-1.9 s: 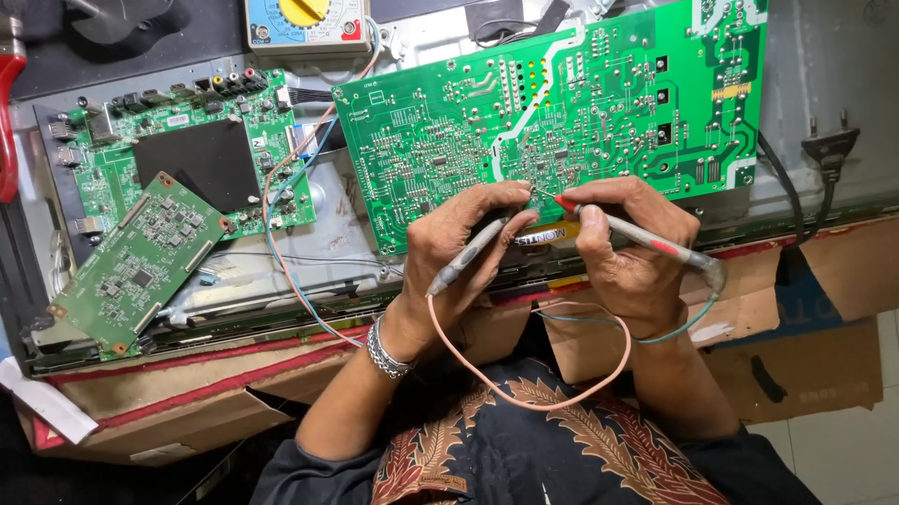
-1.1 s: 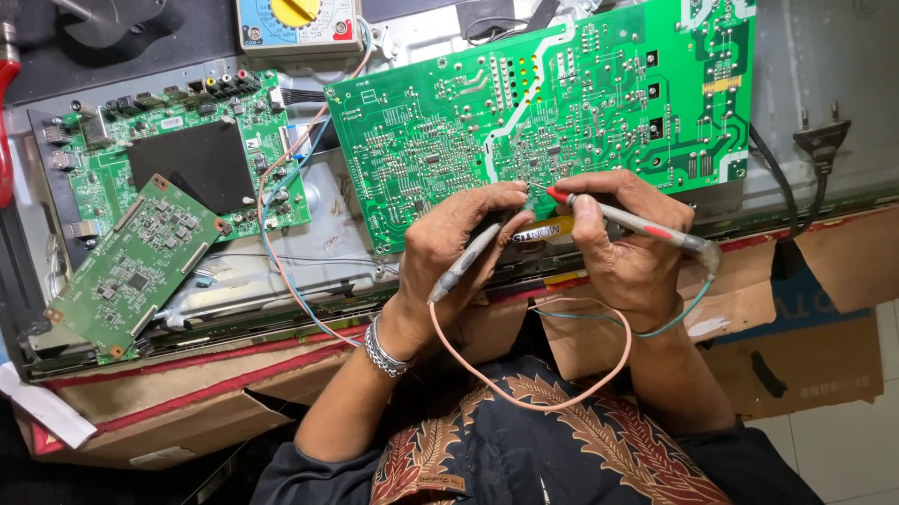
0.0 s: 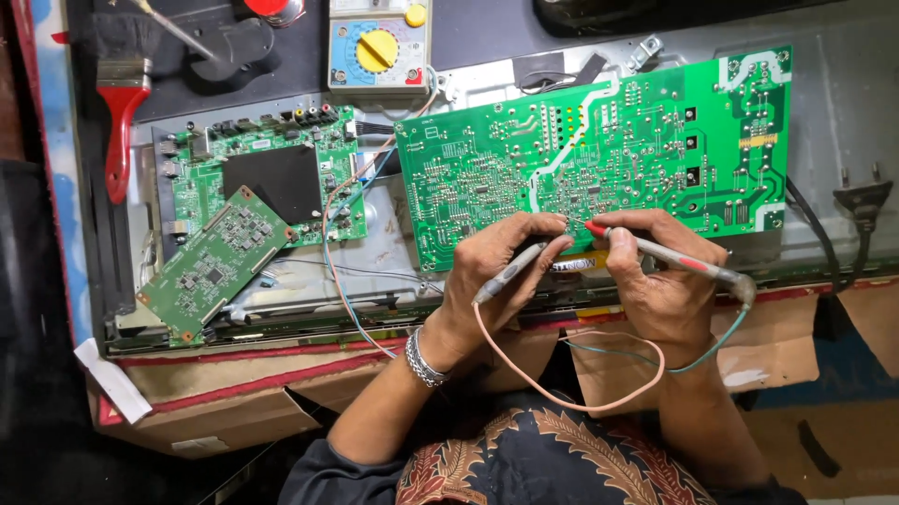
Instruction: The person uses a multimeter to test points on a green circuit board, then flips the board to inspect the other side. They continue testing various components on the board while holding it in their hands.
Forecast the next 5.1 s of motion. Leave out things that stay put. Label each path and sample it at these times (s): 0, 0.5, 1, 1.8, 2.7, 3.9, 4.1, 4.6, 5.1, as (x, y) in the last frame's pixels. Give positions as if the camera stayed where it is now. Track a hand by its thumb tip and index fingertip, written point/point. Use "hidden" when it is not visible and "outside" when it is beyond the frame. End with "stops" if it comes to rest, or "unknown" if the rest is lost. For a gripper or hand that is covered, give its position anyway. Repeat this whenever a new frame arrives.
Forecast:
black-tipped multimeter probe: (511, 269) (507, 275) (505, 272) (371, 108) (489, 281) (500, 277) (500, 275) stops
left hand: (565, 239)/(567, 229) (565, 240)/(563, 233) (562, 240)/(561, 229) (388, 58)/(352, 41) (537, 237)/(538, 213) (558, 257)/(552, 237) (556, 256)/(551, 236) (555, 253)/(554, 233) (558, 242)/(563, 235)
right hand: (618, 227)/(598, 221) (615, 225)/(599, 222) (618, 227)/(601, 225) (637, 224)/(613, 219) (623, 225)/(616, 207) (607, 228)/(592, 228) stops

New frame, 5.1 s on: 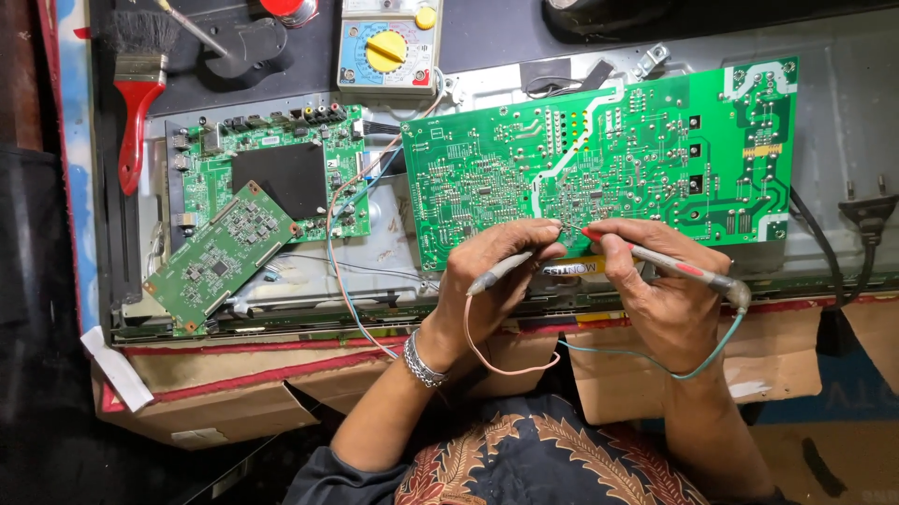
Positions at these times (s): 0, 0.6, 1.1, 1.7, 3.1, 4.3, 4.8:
red-tipped multimeter probe: (663, 261) (664, 264) (667, 268) (660, 269) (662, 267) (645, 374) (488, 288)
black-tipped multimeter probe: (501, 269) (500, 271) (491, 264) (498, 262) (504, 259) (553, 404) (719, 280)
left hand: (559, 245)/(564, 238) (560, 247)/(559, 239) (560, 244)/(554, 233) (565, 243)/(559, 232) (565, 237)/(563, 229) (570, 345)/(595, 317) (525, 257)/(552, 245)
right hand: (606, 231)/(593, 228) (606, 234)/(593, 228) (606, 236)/(594, 230) (601, 240)/(592, 234) (603, 238)/(592, 232) (596, 359)/(611, 300) (673, 246)/(636, 227)

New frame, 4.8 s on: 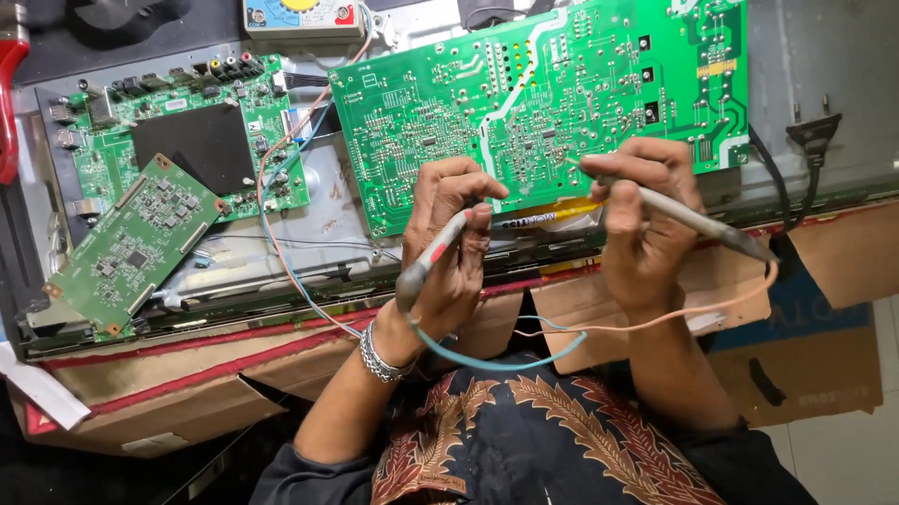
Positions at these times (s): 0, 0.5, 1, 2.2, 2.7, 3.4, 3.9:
red-tipped multimeter probe: (440, 245) (449, 230) (448, 231) (452, 229) (452, 226) (451, 226) (447, 233)
black-tipped multimeter probe: (677, 212) (627, 192) (617, 192) (620, 191) (619, 193) (618, 194) (609, 217)
left hand: (475, 207)/(504, 192) (508, 201)/(509, 188) stops
right hand: (629, 180)/(590, 165) (566, 170)/(559, 161) (558, 173)/(553, 167) (556, 173)/(550, 169) (559, 172)/(550, 169) (558, 174)/(553, 172) (543, 192)/(547, 182)

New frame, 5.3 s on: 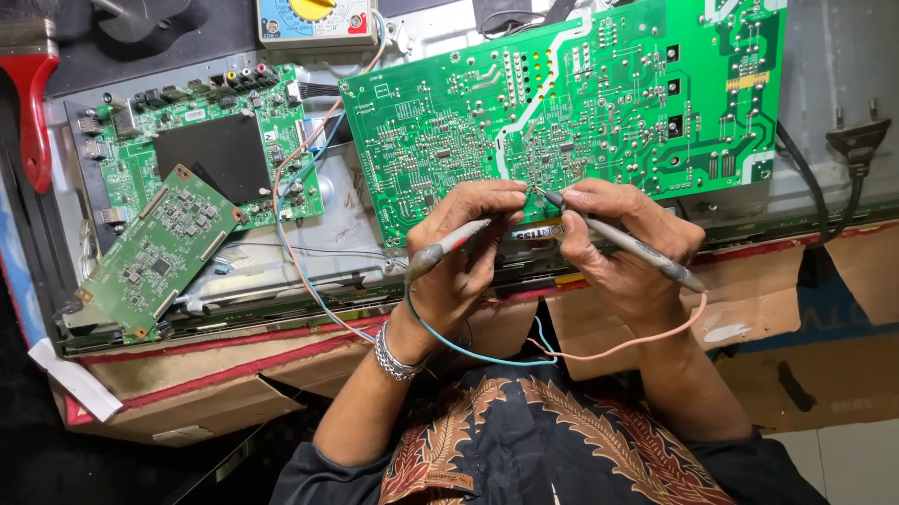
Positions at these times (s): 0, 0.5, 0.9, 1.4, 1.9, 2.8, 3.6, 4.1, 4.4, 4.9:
red-tipped multimeter probe: (454, 240) (456, 241) (457, 239) (457, 239) (455, 241) (456, 241) (459, 245) (468, 257) (472, 260) (477, 258)
black-tipped multimeter probe: (627, 243) (624, 242) (627, 241) (628, 242) (627, 247) (633, 234) (633, 230) stops
left hand: (518, 210)/(525, 205) (517, 210)/(526, 205) (518, 207)/(531, 202) (521, 207)/(531, 202) (520, 209)/(530, 204) (523, 210)/(530, 205) (523, 213)/(530, 208) (529, 219)/(535, 211) stops

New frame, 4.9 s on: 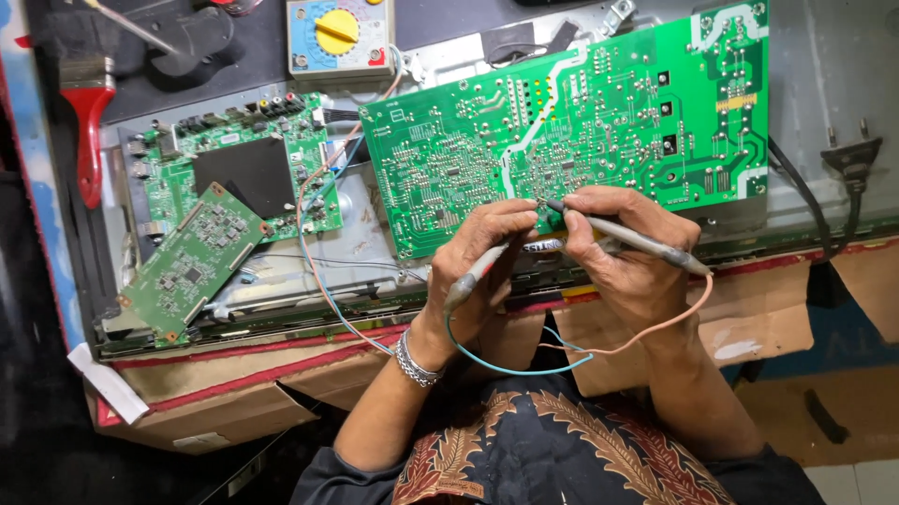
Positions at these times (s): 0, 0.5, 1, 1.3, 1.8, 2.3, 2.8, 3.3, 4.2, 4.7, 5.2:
red-tipped multimeter probe: (480, 267) (478, 267) (470, 265) (471, 261) (475, 262) (478, 260) (477, 264) (484, 267) (490, 272) (493, 277) (456, 264)
black-tipped multimeter probe: (629, 237) (630, 238) (648, 231) (644, 221) (640, 223) (640, 222) (638, 224) (640, 225) (640, 225) (637, 228) (647, 231)
right hand: (567, 211)/(572, 202) (566, 211)/(571, 202) (588, 207)/(592, 192) (579, 204)/(579, 192) (574, 205)/(574, 196) (574, 203)/(576, 196) (574, 204)/(576, 197) (571, 205)/(576, 198) (572, 203)/(578, 197) (574, 210)/(576, 202) (587, 204)/(587, 190)

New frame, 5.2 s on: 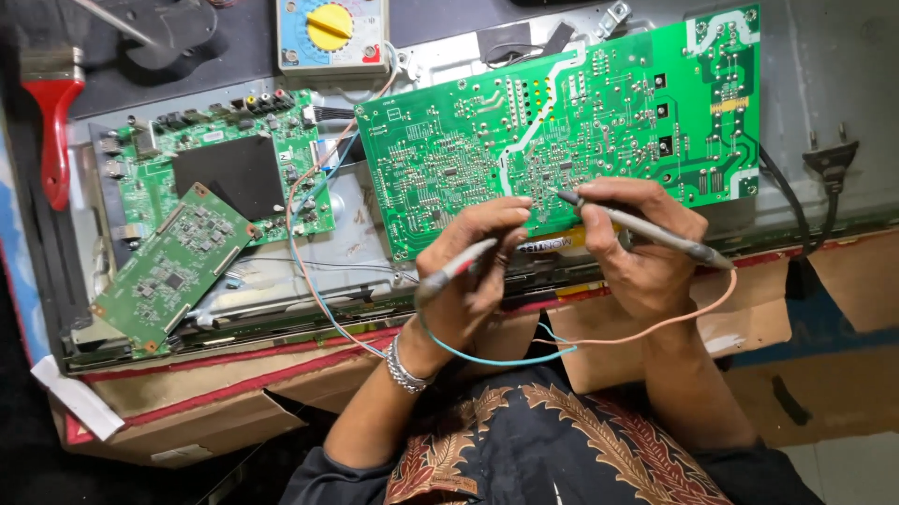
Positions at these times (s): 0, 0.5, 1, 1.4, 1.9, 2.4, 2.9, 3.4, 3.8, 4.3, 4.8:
red-tipped multimeter probe: (458, 264) (440, 208) (438, 210) (448, 211) stops
black-tipped multimeter probe: (646, 229) (653, 226) (641, 222) (628, 223) stops
left hand: (525, 230)/(529, 217) (503, 183)/(508, 174) (501, 187)/(507, 178) (512, 188)/(517, 181) (511, 188)/(517, 182) (510, 195)/(514, 179) (508, 195)/(514, 182) (510, 195)/(514, 183) (511, 187)/(520, 180) stops
right hand: (586, 203)/(586, 189) (603, 196)/(600, 178) (586, 192)/(587, 176) (567, 191)/(568, 179) (565, 193)/(565, 181) (570, 184)/(563, 179) (569, 186)/(564, 179) (569, 185)/(563, 181) (563, 188)/(563, 179) stops

